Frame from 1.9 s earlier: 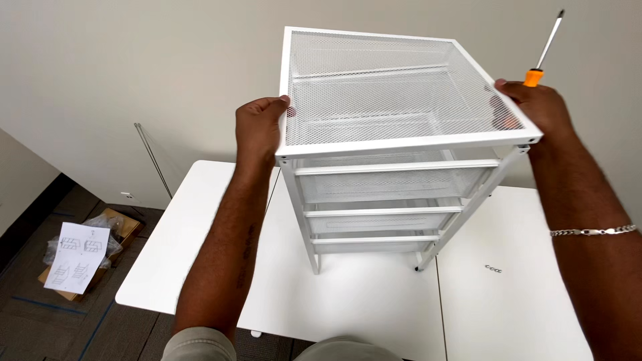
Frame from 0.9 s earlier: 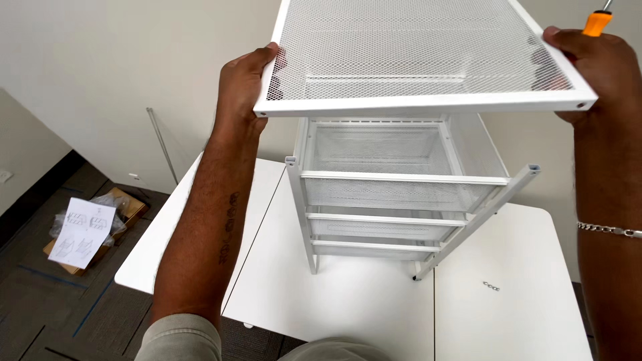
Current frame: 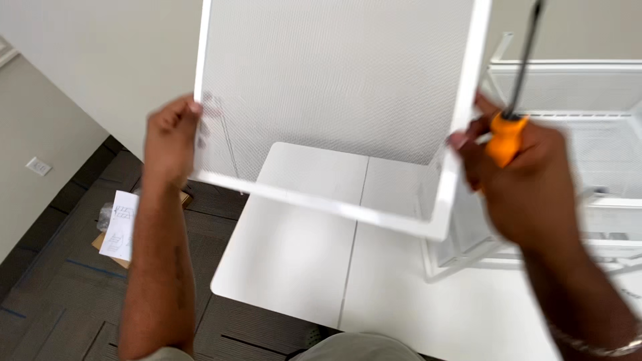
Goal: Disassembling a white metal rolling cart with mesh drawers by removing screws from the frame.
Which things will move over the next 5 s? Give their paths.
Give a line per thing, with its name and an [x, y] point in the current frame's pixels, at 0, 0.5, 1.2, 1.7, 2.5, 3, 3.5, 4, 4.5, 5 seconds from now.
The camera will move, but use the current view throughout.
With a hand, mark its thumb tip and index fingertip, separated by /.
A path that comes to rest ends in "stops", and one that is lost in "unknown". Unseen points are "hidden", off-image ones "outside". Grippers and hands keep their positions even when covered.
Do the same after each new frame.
white square mesh top panel: [333, 100] [306, 176] [318, 185] [325, 181] [325, 187] stops
orange-handled screwdriver: [509, 128] [368, 192] [369, 200] [378, 201] [545, 352] outside outside outside stops
white metal cart frame: [552, 180] [552, 180] [552, 180] [552, 180] [552, 180] [552, 180] [502, 187] [495, 179] [499, 180] [512, 176]
white mesh drawer: [577, 140] [577, 140] [577, 140] [577, 140] [577, 140] [577, 140] [577, 140] [577, 140] [555, 138] [552, 153]
white mesh drawer: [597, 216] [597, 216] [597, 216] [597, 216] [597, 216] [597, 216] [597, 216] [597, 216] [545, 227] [533, 208]
white mesh drawer: [562, 246] [562, 246] [562, 246] [562, 246] [562, 246] [562, 246] [562, 246] [562, 246] [547, 258] [547, 242]
left hand: [196, 100]/[215, 109] [252, 185]/[252, 183] [272, 191]/[272, 190] [277, 189]/[274, 186] [486, 248]/[479, 226] [515, 233]/[505, 214] [474, 204]/[461, 188] [454, 192]/[446, 175] [474, 207]/[468, 189] [583, 298]/[562, 262]
right hand: [457, 134]/[466, 152] [360, 193]/[366, 200] [361, 204]/[367, 209] [372, 198]/[378, 206] outside/[546, 360] outside outside outside [619, 260]/[630, 254] [637, 200]/outside

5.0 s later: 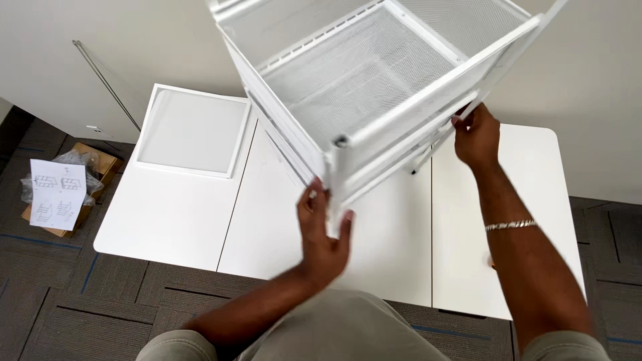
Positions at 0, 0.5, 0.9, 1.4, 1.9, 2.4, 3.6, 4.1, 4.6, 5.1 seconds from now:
white metal cart frame: [361, 105] [352, 116] [347, 120] [373, 111] [380, 103] stops
white mesh drawer: [366, 75] [364, 70] [367, 59] [386, 49] [398, 55] [376, 100] outside [112, 356] [78, 285] [95, 163]
white mesh drawer: [361, 135] [335, 166] [330, 164] [364, 165] [370, 101] stops
white mesh drawer: [356, 165] [328, 190] [324, 190] [357, 191] [360, 149] stops
left hand: [348, 212]/[317, 181] [351, 208]/[319, 180] [258, 140]/[237, 112] [291, 149]/[281, 128] [369, 117]/[376, 81] [377, 160]/[378, 144] outside outside/[73, 317] [47, 299]/[77, 274] [61, 185]/[49, 146]
right hand: [456, 118]/[462, 112] [457, 75]/[462, 54] [395, 180]/[412, 149] [455, 165]/[467, 136] [399, 182]/[397, 160] [392, 198]/[394, 184] outside/[305, 342] [281, 320]/[268, 291] [172, 311]/[192, 273] [195, 199]/[211, 177]

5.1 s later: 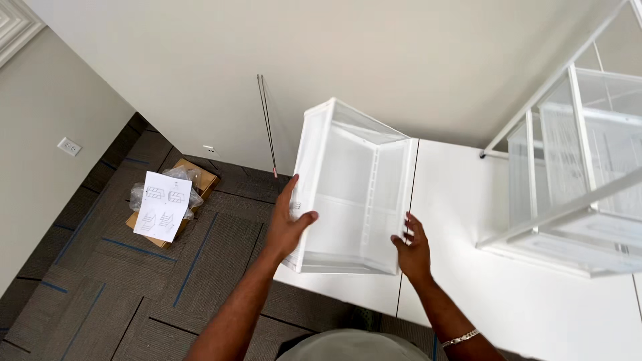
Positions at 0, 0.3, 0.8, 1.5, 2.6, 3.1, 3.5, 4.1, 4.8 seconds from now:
white mesh drawer: [353, 196] [360, 154] [367, 168] [360, 147] stops
white mesh drawer: [602, 160] [602, 160] [602, 160] [602, 160] [602, 160] [602, 160] [602, 160] [619, 162] [609, 218]
left hand: [320, 215]/[298, 174] [373, 213]/[358, 162] [289, 159]/[311, 167] [324, 164]/[313, 144] [334, 158]/[327, 142] [467, 256]/[472, 243] [552, 258]/[535, 241] [621, 209]/[518, 213] [598, 289]/[549, 272]
right hand: [395, 235]/[406, 213] [403, 148]/[375, 135] [434, 160]/[413, 154] [401, 154]/[393, 157] [417, 194]/[426, 196] [508, 305]/[504, 303] outside/[616, 355] outside outside

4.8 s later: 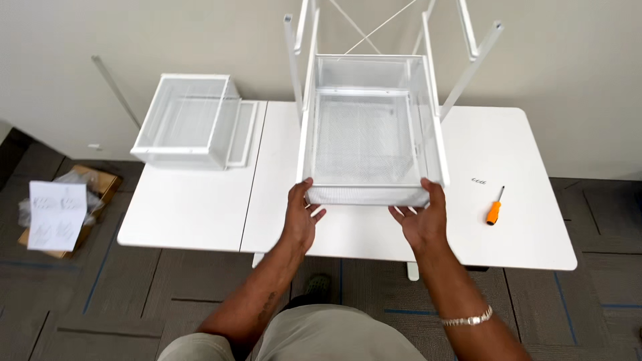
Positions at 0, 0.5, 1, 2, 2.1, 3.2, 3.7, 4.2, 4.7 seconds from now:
white mesh drawer: [369, 135] [373, 263] [166, 245] [106, 176] [124, 150] [176, 96] [186, 99] [176, 99] [176, 99]
left hand: [309, 178]/[305, 180] [305, 318]/[296, 293] [102, 248]/[93, 236] outside outside [127, 99]/[136, 93] [128, 95]/[136, 95] [119, 79]/[115, 69] [287, 186]/[293, 181]
right hand: [425, 180]/[431, 185] [446, 341]/[442, 302] [248, 337]/[294, 250] [194, 170]/[174, 171] [209, 147]/[195, 151] [217, 87]/[222, 99] [242, 84]/[254, 99] [296, 175]/[300, 178] [376, 292]/[364, 291]

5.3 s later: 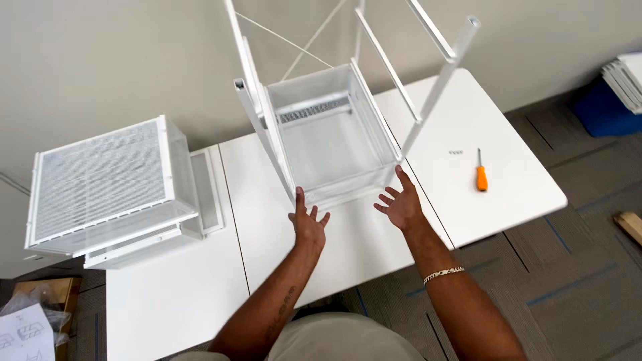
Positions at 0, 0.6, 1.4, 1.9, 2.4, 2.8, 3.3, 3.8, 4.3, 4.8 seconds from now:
white mesh drawer: [326, 135] [333, 145] [371, 250] outside [175, 272] [61, 219] [59, 189] [84, 178] [105, 172] [66, 180]
left hand: [298, 186]/[291, 214] [303, 198]/[286, 216] [329, 318]/[317, 303] outside [167, 319]/[154, 307] [45, 256]/[51, 226] outside outside/[1, 185] [28, 195]/[41, 177] outside
right hand: [396, 165]/[400, 177] [393, 171]/[396, 175] [441, 257]/[417, 246] outside/[304, 330] [250, 329]/[218, 332] [199, 242]/[173, 241] [144, 190]/[143, 173] [144, 183]/[150, 166] [153, 175]/[160, 162] [194, 223]/[205, 210]

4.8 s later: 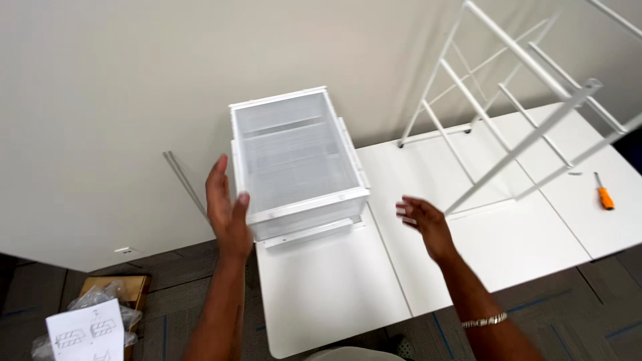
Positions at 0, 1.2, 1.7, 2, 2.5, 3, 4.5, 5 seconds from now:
white metal cart frame: [507, 115] [507, 115] [503, 116] [524, 121] [525, 134] [577, 124] [582, 118] [531, 148]
left hand: [245, 193]/[222, 159] [505, 192]/[487, 171] [503, 175]/[494, 167] [549, 196]/[540, 191] outside [611, 217]/[607, 215] [458, 97]/[459, 95] [472, 122]/[466, 114]
right hand: [407, 207]/[404, 198] [604, 232]/[592, 226] [610, 152]/[616, 133] [618, 137]/[613, 133] [592, 115]/[588, 91] outside outside [594, 115]/[603, 112]

